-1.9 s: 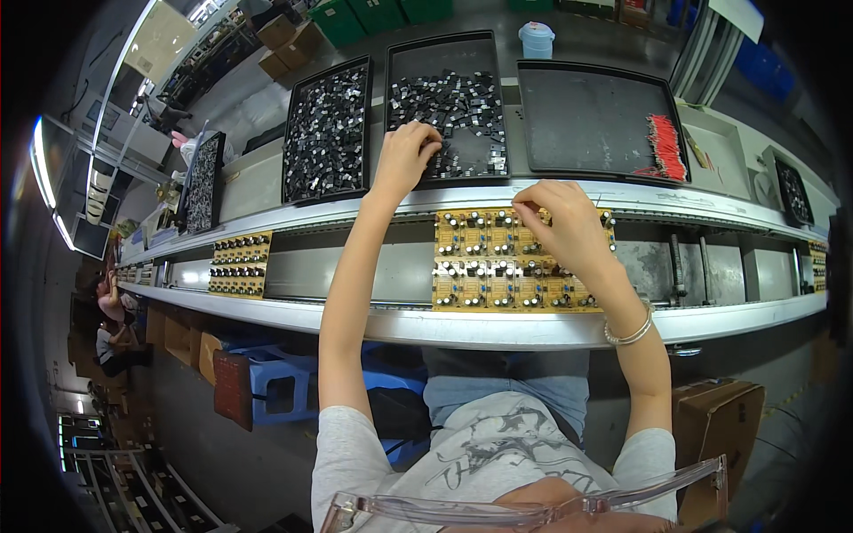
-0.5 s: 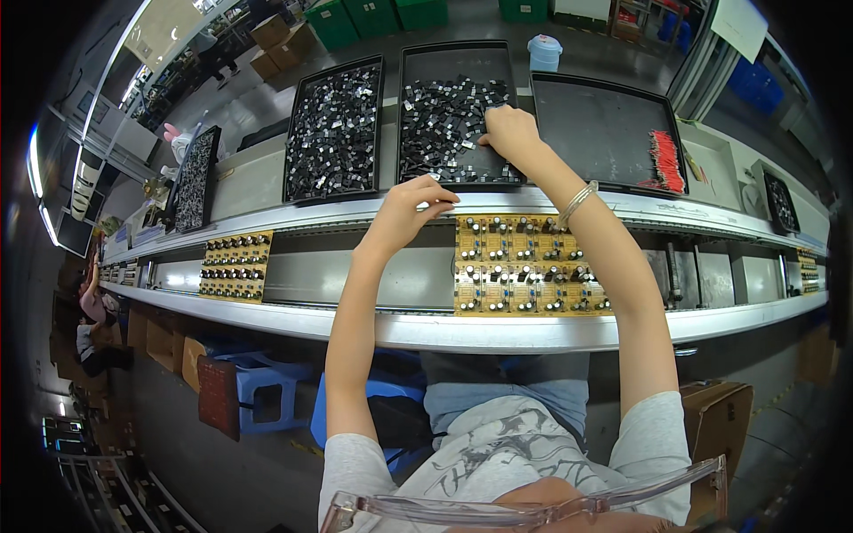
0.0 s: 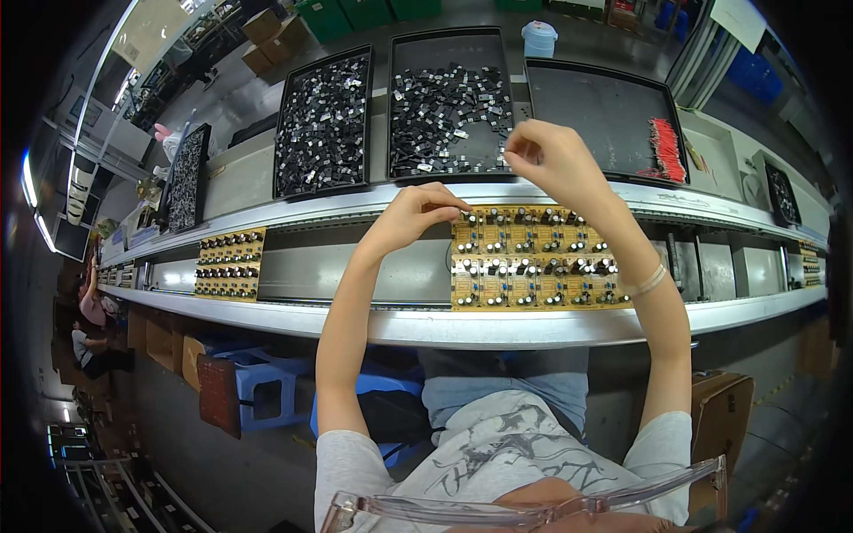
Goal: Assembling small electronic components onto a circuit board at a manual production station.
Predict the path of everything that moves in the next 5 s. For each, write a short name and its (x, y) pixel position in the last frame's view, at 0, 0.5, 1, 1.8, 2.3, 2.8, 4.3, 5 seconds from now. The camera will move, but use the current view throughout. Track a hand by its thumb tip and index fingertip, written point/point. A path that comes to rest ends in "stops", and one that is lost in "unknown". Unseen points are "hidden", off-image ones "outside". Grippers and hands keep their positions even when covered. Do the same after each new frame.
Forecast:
small black component: (508, 152) (613, 166) (617, 168) (604, 177) (467, 267) (471, 267) hidden hidden
left hand: (456, 217)/(467, 209) (460, 234)/(465, 227) (459, 221)/(466, 188) (466, 226)/(472, 164) (463, 210)/(466, 159) (462, 208)/(467, 160) (659, 158)/(654, 154) (655, 154)/(652, 152)
right hand: (511, 160)/(514, 154) (613, 164)/(611, 166) (620, 166)/(618, 168) (607, 175)/(604, 169) (476, 262)/(475, 259) (482, 264)/(482, 264) (645, 335)/(648, 330) (633, 321)/(633, 319)

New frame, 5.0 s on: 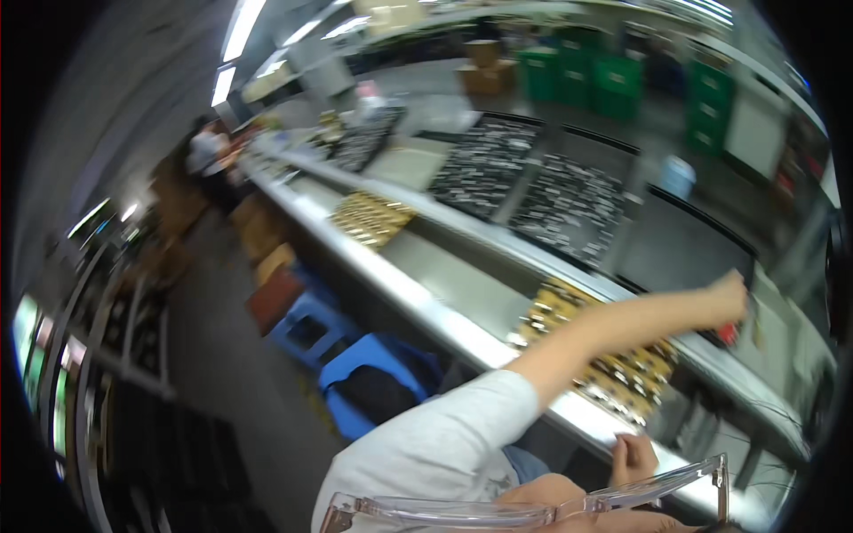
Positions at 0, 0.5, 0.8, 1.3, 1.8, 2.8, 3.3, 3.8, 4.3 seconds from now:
bunch of red wires: hidden hidden hidden hidden (736, 298) (627, 310) (613, 310) (614, 317) (614, 319)
left hand: (728, 321)/(725, 318) (731, 323)/(731, 323) (719, 306)/(723, 306) (722, 299)/(723, 299) (733, 297)/(733, 298) (621, 317)/(625, 310) (610, 317)/(615, 315) (610, 326)/(615, 321) (610, 327)/(616, 324)
right hand: (618, 441)/(618, 439) (618, 461)/(621, 458) (607, 459)/(611, 455) (602, 462)/(605, 454) (601, 461)/(604, 456) (622, 326)/(632, 309) (687, 342)/(690, 339) (665, 341)/(671, 343) (664, 343)/(671, 345)

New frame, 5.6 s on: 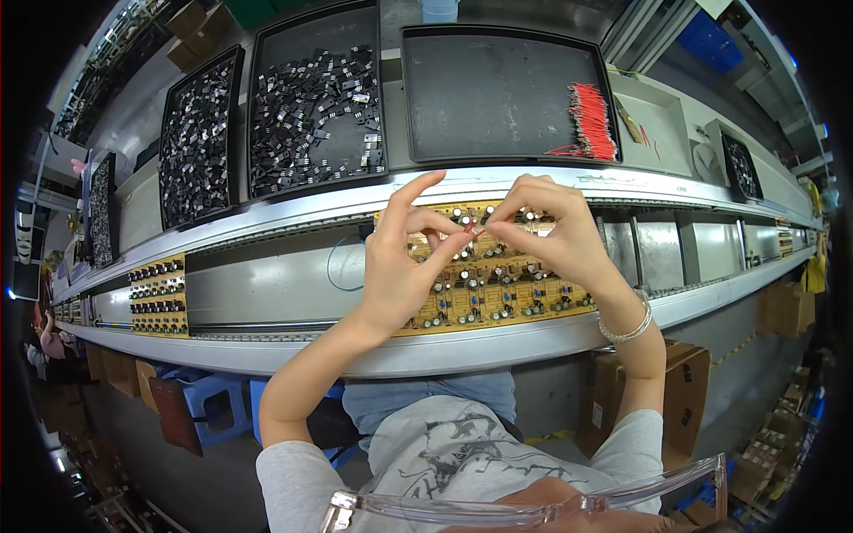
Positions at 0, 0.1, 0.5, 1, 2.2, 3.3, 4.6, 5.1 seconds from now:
bunch of red wires: (471, 229) (461, 226) (458, 221) (459, 223) (472, 223) (456, 212) (446, 206) hidden
left hand: (459, 239)/(437, 174) (451, 234)/(433, 173) (453, 237)/(453, 226) (459, 240)/(457, 225) (472, 240)/(462, 231) (456, 223)/(449, 218) (435, 208)/(423, 160) (432, 206)/(421, 160)
right hand: (494, 229)/(499, 225) (516, 201)/(520, 200) (524, 192)/(530, 192) (530, 193)/(535, 190) (483, 226)/(490, 215) (513, 196)/(518, 191) (488, 197)/(490, 193) (486, 197)/(488, 192)

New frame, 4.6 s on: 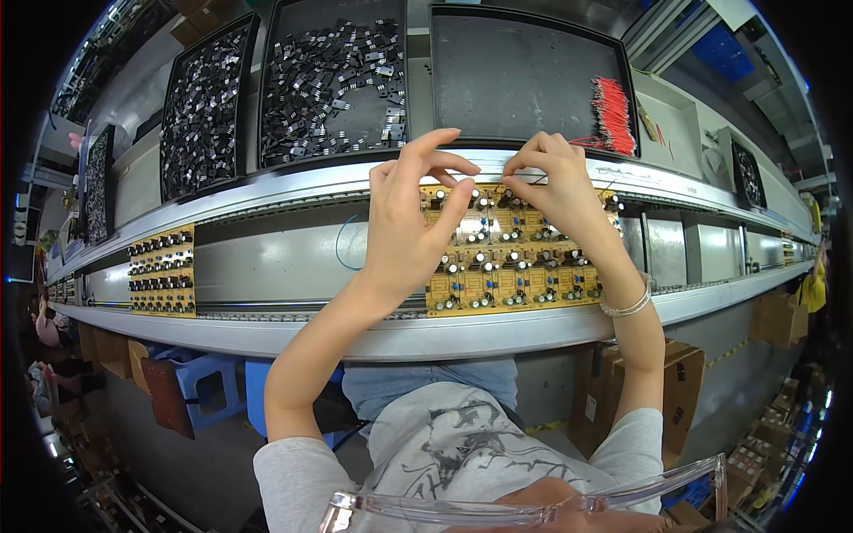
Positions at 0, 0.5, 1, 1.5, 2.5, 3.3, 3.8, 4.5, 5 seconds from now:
bunch of red wires: hidden hidden hidden hidden (612, 97) (441, 159) (446, 161) (445, 162) (457, 171)
left hand: (463, 184)/(456, 134) (461, 183)/(453, 134) (588, 115)/(583, 109) (603, 133)/(598, 126) (615, 100)/(604, 99) (437, 170)/(432, 168) (447, 174)/(444, 172) (447, 176)/(443, 171) (458, 178)/(451, 172)
right hand: (510, 180)/(512, 176) (507, 180)/(510, 175) (511, 197)/(523, 178) (509, 255)/(513, 248) (511, 235)/(523, 228) (502, 166)/(511, 165) (500, 171)/(507, 171) (494, 179)/(502, 176) (506, 175)/(513, 158)

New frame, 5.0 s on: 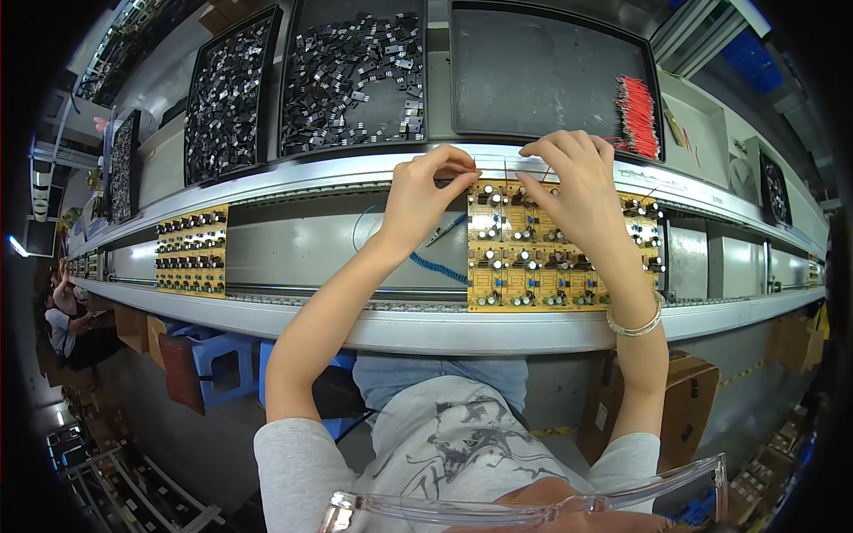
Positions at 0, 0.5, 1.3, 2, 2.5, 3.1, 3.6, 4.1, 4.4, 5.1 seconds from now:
yellow circuit board panel: (565, 248) (565, 248) (565, 248) (628, 262) (710, 267) (736, 270) (736, 263) stops
yellow circuit board panel: (192, 252) (192, 252) (192, 252) (200, 247) (210, 230) (230, 235) (301, 239) (337, 245) (347, 245) (347, 245)
left hand: (477, 175)/(470, 168) (478, 180)/(472, 171) (477, 189)/(466, 142) (168, 237)/(165, 226) (161, 248)/(159, 250) (183, 248)/(167, 248) (236, 253)/(202, 234) (264, 195)/(241, 169) (338, 117)/(336, 101) (363, 101)/(367, 90)

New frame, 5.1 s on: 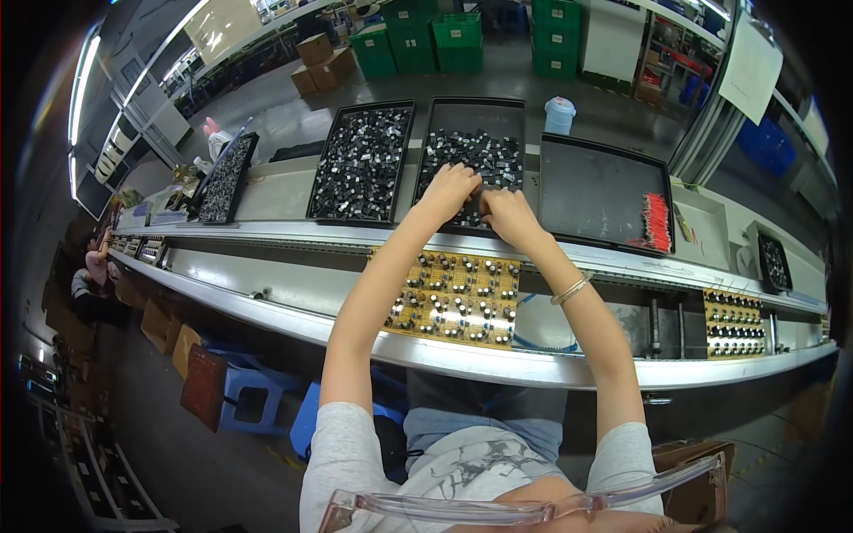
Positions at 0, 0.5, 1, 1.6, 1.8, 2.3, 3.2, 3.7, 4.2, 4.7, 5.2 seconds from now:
small black component: hidden (519, 246) (511, 271) (512, 269) (512, 269) (517, 268) (525, 269) hidden hidden hidden hidden
small black component: hidden (485, 219) (495, 263) (492, 263) (492, 264) (494, 264) (499, 269) hidden hidden hidden hidden
left hand: (467, 198)/(473, 190) (481, 221)/(482, 218) (493, 266)/(491, 262) (491, 267)/(488, 264) (491, 267)/(489, 263) (490, 268)/(488, 264) (496, 272)/(495, 267) (485, 249)/(490, 233) (476, 246)/(479, 235) (473, 247)/(477, 238) (452, 227)/(456, 220)
right hand: (484, 222)/(487, 213) (521, 252)/(517, 239) (514, 275)/(517, 271) (515, 275)/(519, 270) (515, 274)/(519, 270) (518, 273)/(522, 263) (530, 252)/(536, 247) (518, 219)/(520, 210) (529, 275)/(532, 267) (528, 266)/(530, 260) (513, 200)/(510, 194)

